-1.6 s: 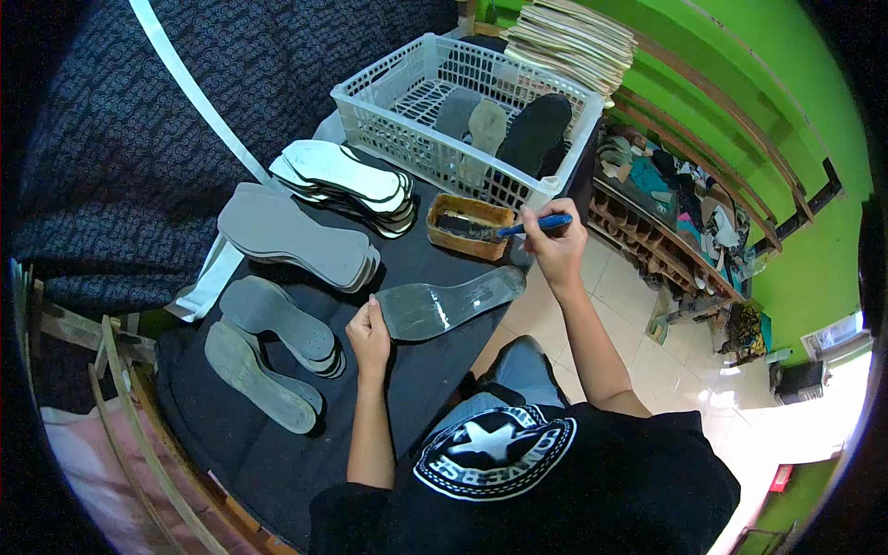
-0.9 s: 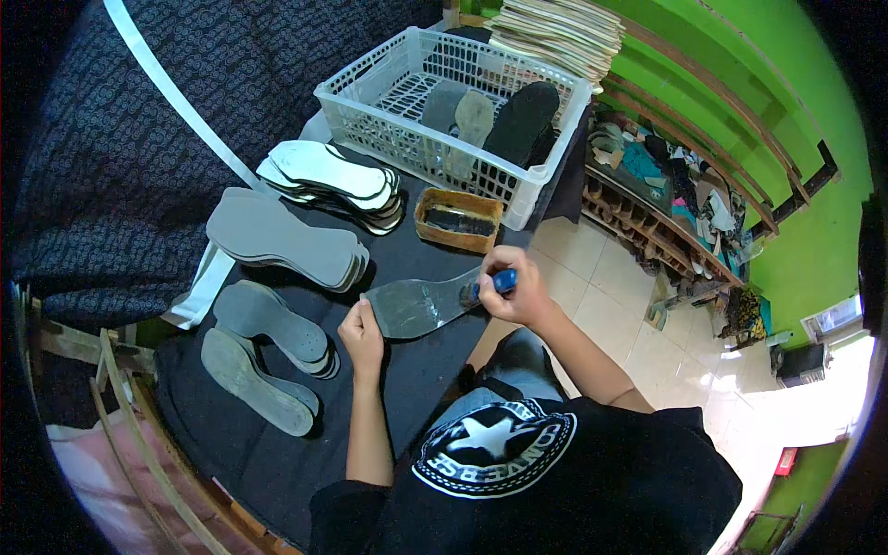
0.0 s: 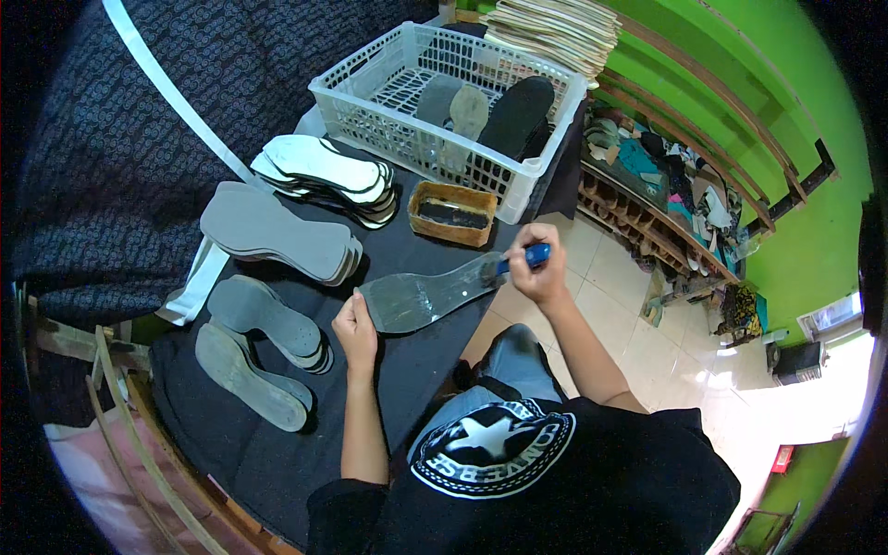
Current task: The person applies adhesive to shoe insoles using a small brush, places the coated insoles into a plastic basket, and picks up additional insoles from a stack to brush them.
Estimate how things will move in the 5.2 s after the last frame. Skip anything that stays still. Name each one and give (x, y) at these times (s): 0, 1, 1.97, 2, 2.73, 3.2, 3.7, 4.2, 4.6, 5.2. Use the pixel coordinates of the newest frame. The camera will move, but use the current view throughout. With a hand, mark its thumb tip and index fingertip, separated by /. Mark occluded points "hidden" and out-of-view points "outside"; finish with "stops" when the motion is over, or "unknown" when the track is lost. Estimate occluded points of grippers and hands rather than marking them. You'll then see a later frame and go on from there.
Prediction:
blue-handled glue brush: (518, 261) (525, 259) (524, 257) (528, 254) (532, 263) (516, 270) (530, 278) (541, 258) (535, 256) (534, 245)
right hand: (512, 251)/(523, 239) (525, 246)/(540, 238) (510, 242)/(535, 239) (518, 238)/(541, 238) (533, 246)/(551, 253) (513, 255)/(533, 257) (531, 260)/(548, 265) (548, 237)/(562, 243) (533, 239)/(549, 241) (534, 231)/(551, 234)

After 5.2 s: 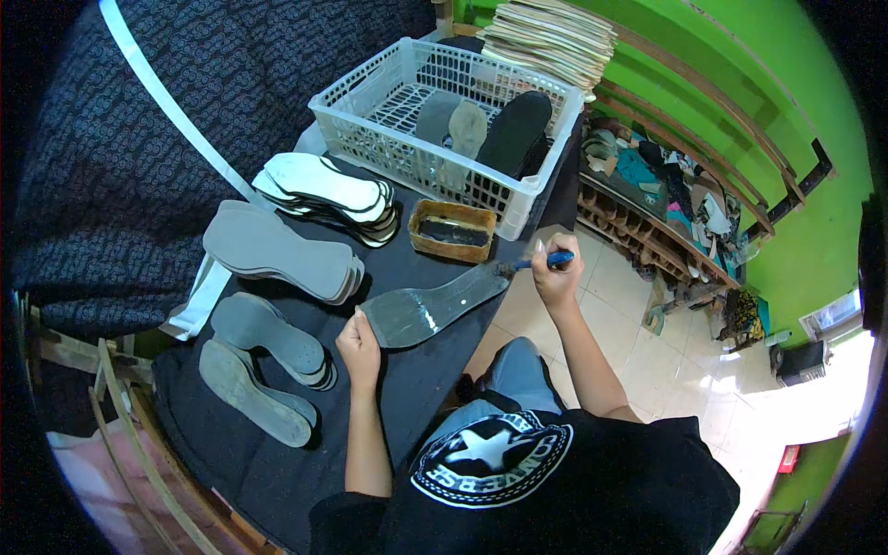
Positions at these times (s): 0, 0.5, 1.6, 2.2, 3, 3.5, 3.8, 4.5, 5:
blue-handled glue brush: (534, 261) (533, 260) (536, 278) (540, 288) (544, 278) (493, 227) stops
left hand: (360, 313)/(374, 318) (360, 314)/(373, 322) (359, 313)/(373, 317) (359, 314)/(372, 316) (360, 313)/(373, 318) (360, 312)/(376, 314) (357, 312)/(374, 316) (347, 318)/(362, 322) (370, 281)/(365, 304)
right hand: (534, 247)/(550, 250) (536, 247)/(551, 253) (536, 269)/(551, 275) (542, 273)/(556, 280) (552, 263)/(565, 269) (503, 218)/(509, 213) (507, 218)/(507, 212) (567, 218)/(566, 205) (422, 258)/(420, 248)

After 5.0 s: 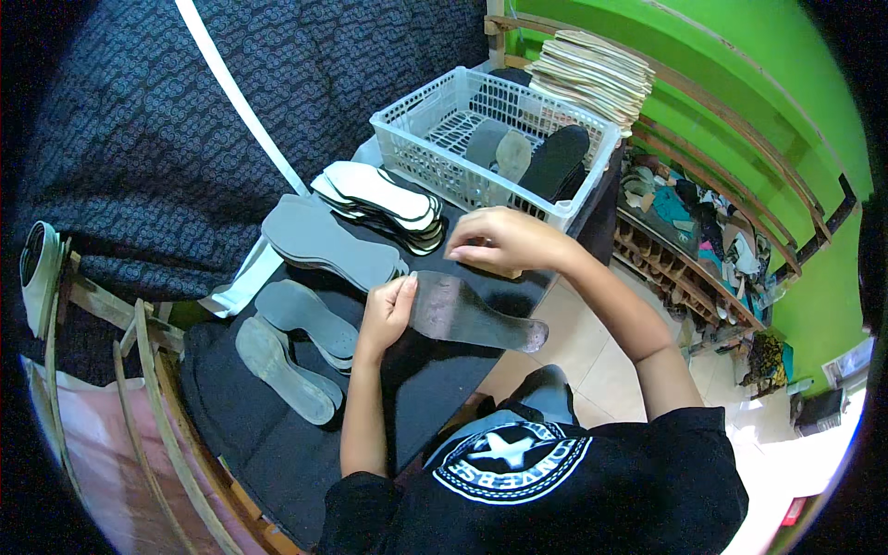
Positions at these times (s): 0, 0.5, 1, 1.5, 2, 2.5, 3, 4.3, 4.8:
dark gray insole: (469, 316) (468, 316) (477, 229) (536, 85) (496, 119) (488, 141) (483, 143) (483, 156) (482, 152)
left hand: (412, 280)/(404, 301) (419, 268)/(411, 287) (354, 212)/(382, 221) (404, 164)/(410, 167) (433, 134)/(430, 135) (452, 122)/(446, 126) (451, 130)/(443, 132) stops
right hand: (461, 261)/(460, 254) (432, 269)/(432, 261) (487, 158)/(484, 160) (577, 67)/(574, 72) (509, 101)/(509, 104) (499, 128)/(501, 130) (500, 129)/(503, 130) (504, 143)/(506, 145) (494, 138)/(487, 141)

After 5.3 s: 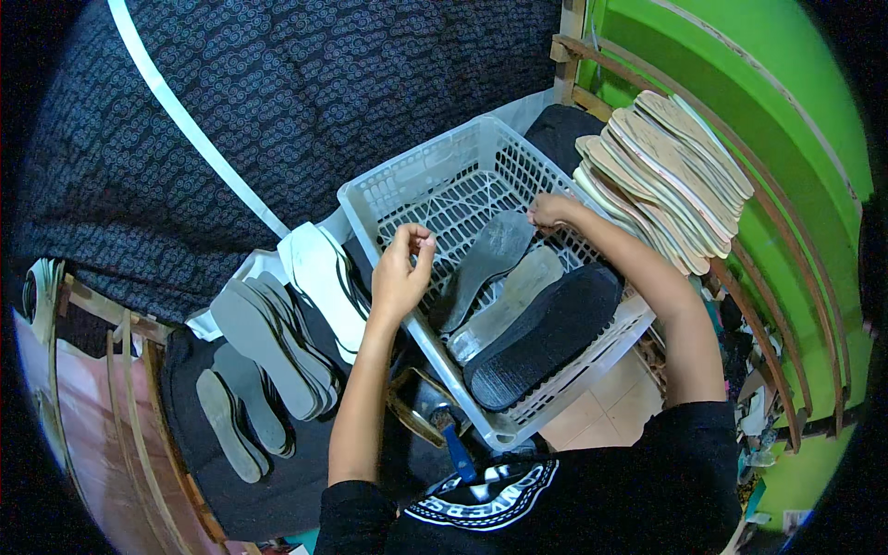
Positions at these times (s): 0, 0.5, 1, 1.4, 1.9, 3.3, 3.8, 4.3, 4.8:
left hand: (434, 241)/(425, 237) (435, 239)/(427, 236) (432, 241)/(423, 238) (433, 241)/(425, 238) (434, 239)/(425, 238) (201, 415)/(206, 409) (205, 375)/(203, 363) (204, 376)/(203, 364) (189, 392)/(183, 378)
right hand: (532, 221)/(542, 226) (539, 214)/(542, 223) (535, 224)/(535, 230) (552, 236)/(550, 243) (561, 243)/(558, 250) (255, 432)/(259, 421) (250, 472)/(239, 432) (253, 465)/(240, 434) (269, 488)/(243, 461)

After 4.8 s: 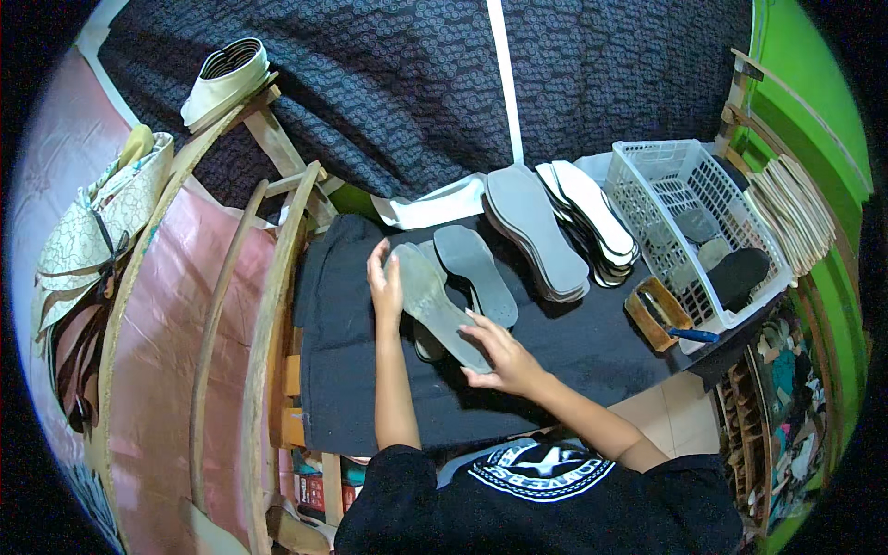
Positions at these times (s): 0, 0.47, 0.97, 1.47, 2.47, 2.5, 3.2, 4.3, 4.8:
blue-handled glue brush: (686, 333) (686, 333) (686, 332) (681, 322) (690, 318) (691, 317) (676, 332) (595, 351) (630, 350)
olive-gray insole: (437, 308) (552, 340) (593, 365) (604, 353) (605, 354) (604, 355) (600, 359) stops
left hand: (395, 254)/(388, 240) (478, 312)/(488, 299) (539, 333)/(548, 325) (551, 324)/(559, 316) stops
right hand: (471, 374)/(469, 328) (614, 384)/(629, 353) (690, 349)/(715, 335) (687, 322)/(695, 312) (708, 328)/(710, 318) (709, 329)/(712, 318) (722, 343)/(712, 336) (599, 350)/(614, 340) (618, 346)/(635, 331)

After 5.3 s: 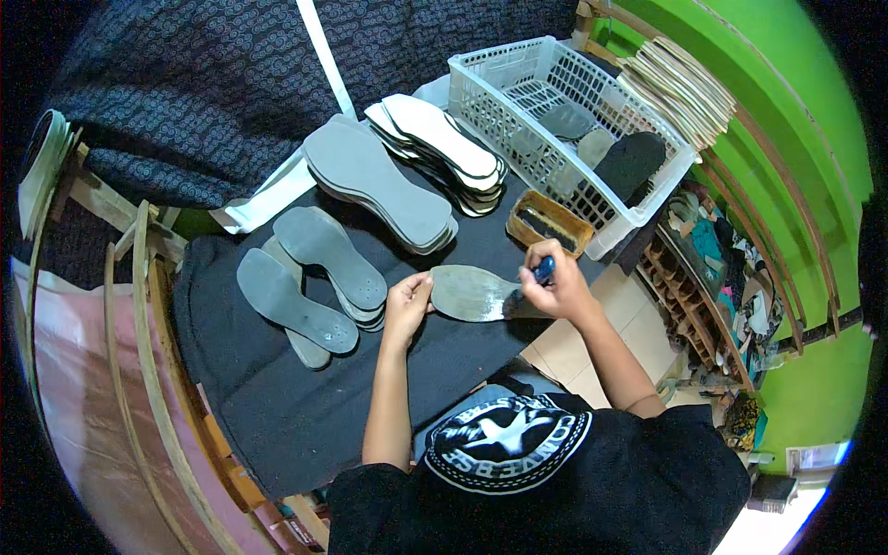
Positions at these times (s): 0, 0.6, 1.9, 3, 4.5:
blue-handled glue brush: (530, 283) (520, 271) (504, 253) (546, 256) (592, 234)
right hand: (516, 276)/(530, 257) (507, 266)/(520, 247) (509, 239)/(525, 229) (532, 241)/(545, 232) (608, 232)/(620, 228)

